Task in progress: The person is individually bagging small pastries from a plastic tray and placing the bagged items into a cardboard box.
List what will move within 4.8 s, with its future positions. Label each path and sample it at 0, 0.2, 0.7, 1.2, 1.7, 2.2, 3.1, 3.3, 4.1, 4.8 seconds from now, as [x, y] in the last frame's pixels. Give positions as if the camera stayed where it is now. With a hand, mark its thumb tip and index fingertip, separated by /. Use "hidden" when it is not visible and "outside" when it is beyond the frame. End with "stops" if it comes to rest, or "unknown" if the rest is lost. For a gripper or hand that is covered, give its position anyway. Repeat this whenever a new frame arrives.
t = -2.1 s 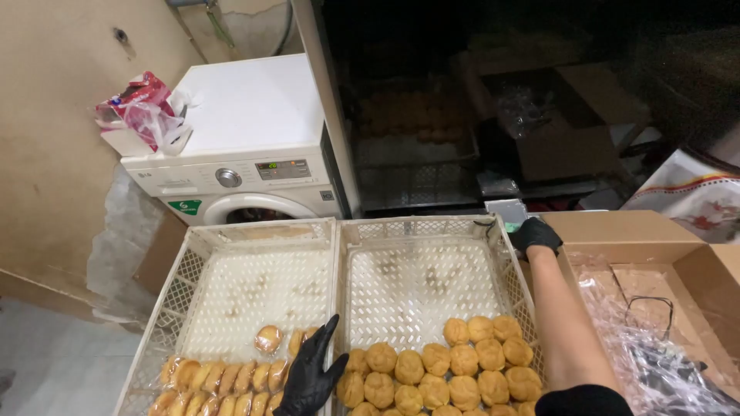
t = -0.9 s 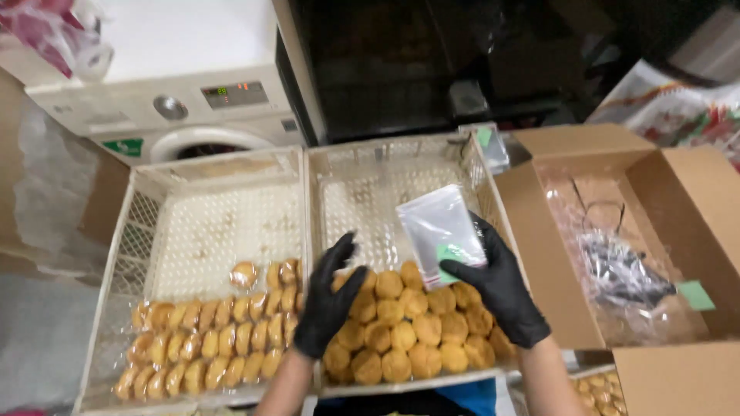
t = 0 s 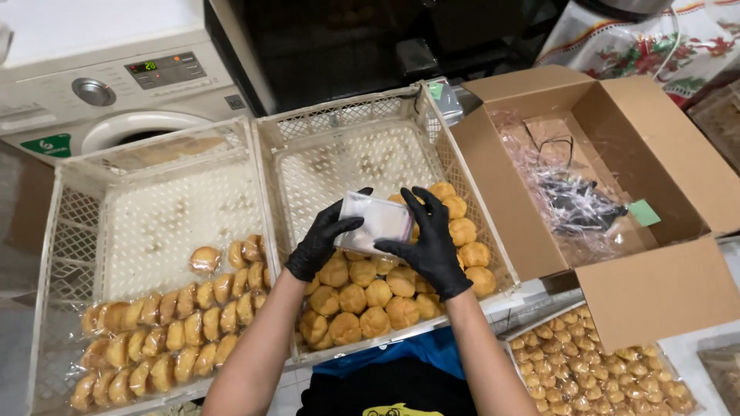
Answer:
stack of clear plastic bags: [373, 224] [379, 224] [366, 227] [371, 226] [366, 227] [363, 213] [371, 223] [367, 219] [377, 225] [382, 226]
clear wrapper with green label: hidden hidden hidden hidden hidden [415, 210] [427, 232] [428, 235] [429, 236] [429, 228]
left hand: [364, 217]/[367, 191] [363, 217]/[368, 193] [374, 218]/[349, 175] [371, 220]/[363, 192] [369, 212]/[351, 199] [353, 200]/[332, 177] [362, 207]/[346, 179] [357, 204]/[339, 177] [371, 216]/[356, 185] [381, 227]/[360, 184]
right hand: [379, 244]/[403, 189] [388, 237]/[407, 190] [399, 229]/[394, 220] [380, 248]/[390, 239] [375, 256]/[371, 257] [419, 213]/[423, 204] [431, 231]/[432, 222] [426, 247]/[434, 223] [441, 230]/[433, 229] [426, 240]/[427, 230]

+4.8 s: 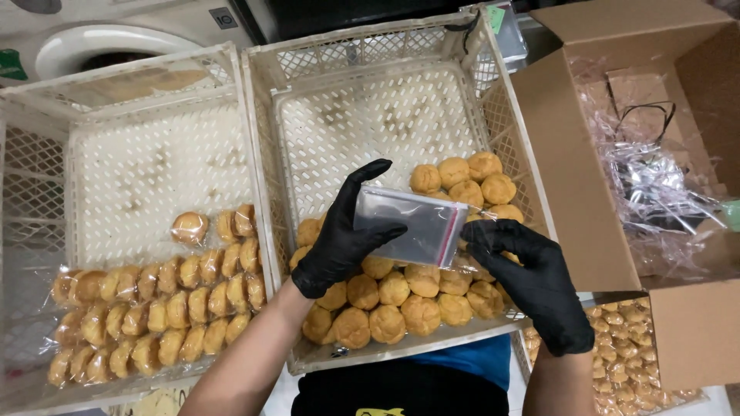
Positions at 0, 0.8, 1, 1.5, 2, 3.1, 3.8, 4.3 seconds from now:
stack of clear plastic bags: [409, 225] [415, 230] [418, 233] [440, 234] [453, 236] [562, 260] [446, 257] [421, 224]
clear wrapper with green label: [474, 235] [472, 240] hidden hidden hidden hidden [481, 341] [703, 233]
left hand: [408, 228]/[384, 163] [408, 232]/[392, 175] [412, 239]/[400, 182] [416, 236]/[408, 185] [396, 216]/[397, 200] [314, 162]/[322, 161] [409, 249]/[418, 245] [395, 212]/[402, 217]
right hand: [468, 251]/[470, 237] [447, 255]/[465, 225] [441, 254]/[452, 229] [470, 231]/[486, 225] [477, 247]/[505, 224] [591, 291]/[623, 268] [465, 264]/[484, 264] [671, 219]/[705, 217]

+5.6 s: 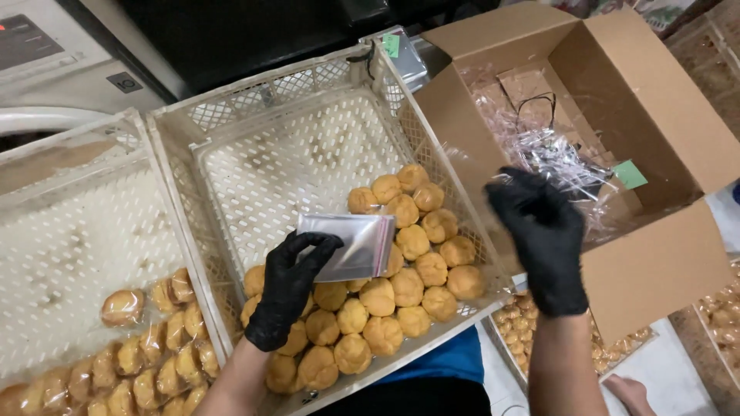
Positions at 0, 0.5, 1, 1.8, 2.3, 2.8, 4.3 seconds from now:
stack of clear plastic bags: [346, 246] [340, 245] [340, 245] [337, 243] [337, 242] [339, 244] [377, 269]
left hand: [332, 246]/[336, 241] [325, 244]/[331, 241] [326, 243]/[332, 241] [324, 241]/[328, 236] [325, 241]/[328, 237] [326, 242]/[330, 237] [364, 273]/[325, 202]
right hand: [489, 198]/[503, 173] [533, 157]/[510, 142] [541, 200]/[536, 182] [552, 190]/[561, 181] [601, 143]/[602, 136] [588, 170]/[595, 164] [386, 281]/[394, 257]

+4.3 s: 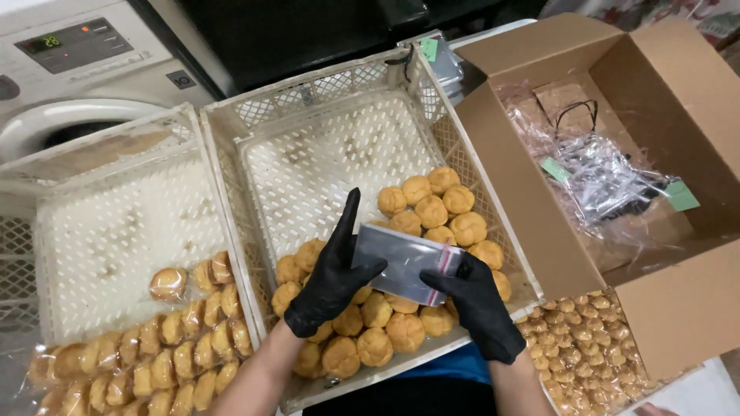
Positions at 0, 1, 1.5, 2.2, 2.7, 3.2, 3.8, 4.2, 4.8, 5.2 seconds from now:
stack of clear plastic bags: [406, 265] [432, 281] [387, 296] [383, 296] [384, 291] [391, 300] [390, 279] stops
round golden pastry: [392, 200] [392, 200] [392, 200] [392, 200] [392, 200] [392, 200] [392, 200] [422, 213] [418, 254] [424, 286]
small clear plastic bag: hidden hidden hidden hidden hidden hidden [375, 257] [382, 247] [402, 273] [421, 283]
left hand: [394, 266]/[360, 197] [375, 317]/[425, 299] [376, 288]/[385, 269] [362, 269]/[363, 242] [364, 275]/[371, 268] [352, 290]/[364, 277] [365, 255]/[367, 241] [375, 251]/[364, 224] [411, 274]/[396, 235] [434, 287]/[422, 252]
right hand: [414, 277]/[422, 255] [439, 280]/[440, 252] [397, 298]/[403, 263] [405, 293]/[408, 266] [407, 290]/[417, 252] [398, 255]/[390, 245] [373, 197]/[380, 183] [412, 230]/[400, 179] [433, 264]/[427, 233] [448, 285]/[431, 258]

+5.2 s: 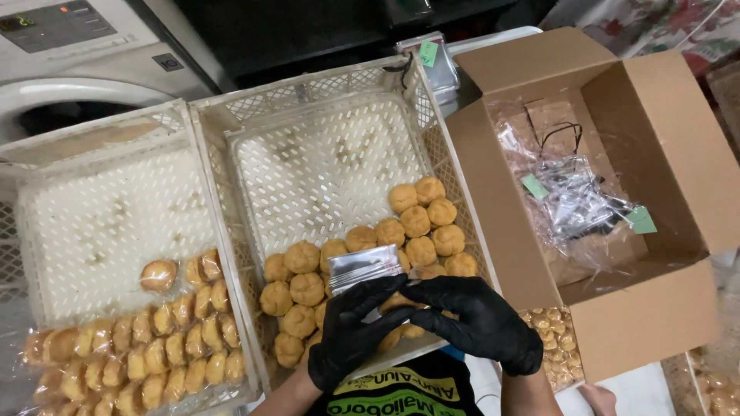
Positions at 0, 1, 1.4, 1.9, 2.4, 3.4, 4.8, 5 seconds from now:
round golden pastry: [399, 306] [411, 325] [398, 308] [383, 290] [384, 296] [354, 307] [280, 131] [280, 131]
round golden pastry: [402, 198] [402, 198] [402, 198] [402, 198] [402, 198] [402, 198] [395, 287] [387, 293]
small clear plastic bag: [397, 309] [410, 318] [399, 306] [385, 288] [384, 291] [356, 303] [280, 131] [280, 131]
left hand: [408, 311]/[400, 277] [422, 303]/[423, 270] [401, 283]/[404, 254] [367, 264]/[383, 245] [371, 284]/[378, 264] [348, 288]/[357, 260] [366, 267]/[370, 250] [353, 270]/[362, 242]
right hand: [420, 315]/[407, 288] [418, 271]/[421, 267] [567, 222]/[565, 223] [526, 238]/[510, 234] [403, 294]/[413, 275] [392, 257]/[377, 256] [395, 297]/[390, 265] [390, 298]/[385, 274]

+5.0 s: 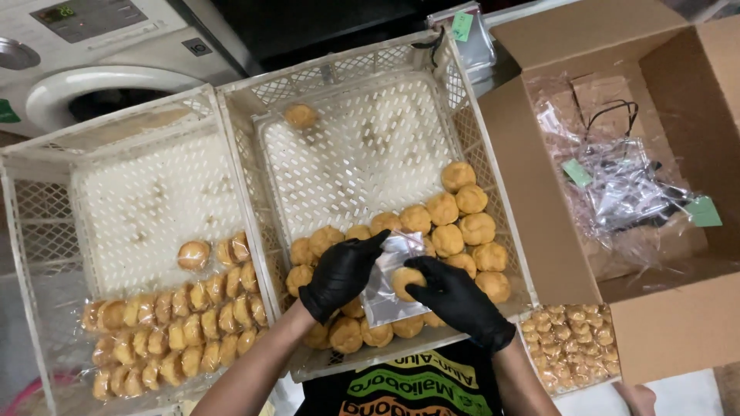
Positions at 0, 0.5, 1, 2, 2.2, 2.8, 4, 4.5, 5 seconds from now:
round golden pastry: [408, 283] [407, 278] [442, 246] [421, 258] [419, 267] [421, 290] [416, 318] [380, 297] [388, 281]
small clear plastic bag: [395, 258] [393, 264] [397, 256] [409, 271] [412, 276] [420, 292] [417, 311] [381, 293] [389, 277]
left hand: [374, 258]/[384, 229] [384, 265]/[391, 251] [380, 245]/[379, 239] [418, 277]/[402, 250] [421, 285]/[410, 255] [424, 301]/[431, 273] [417, 297]/[420, 262] [377, 274]/[385, 247] [363, 250]/[378, 228]
right hand: [411, 289]/[406, 263] [408, 284]/[408, 258] [445, 244]/[457, 221] [434, 270]/[441, 243] [438, 282]/[438, 260] [444, 301]/[435, 282] [447, 262]/[454, 249] [653, 105]/[674, 83] [409, 287]/[422, 266]

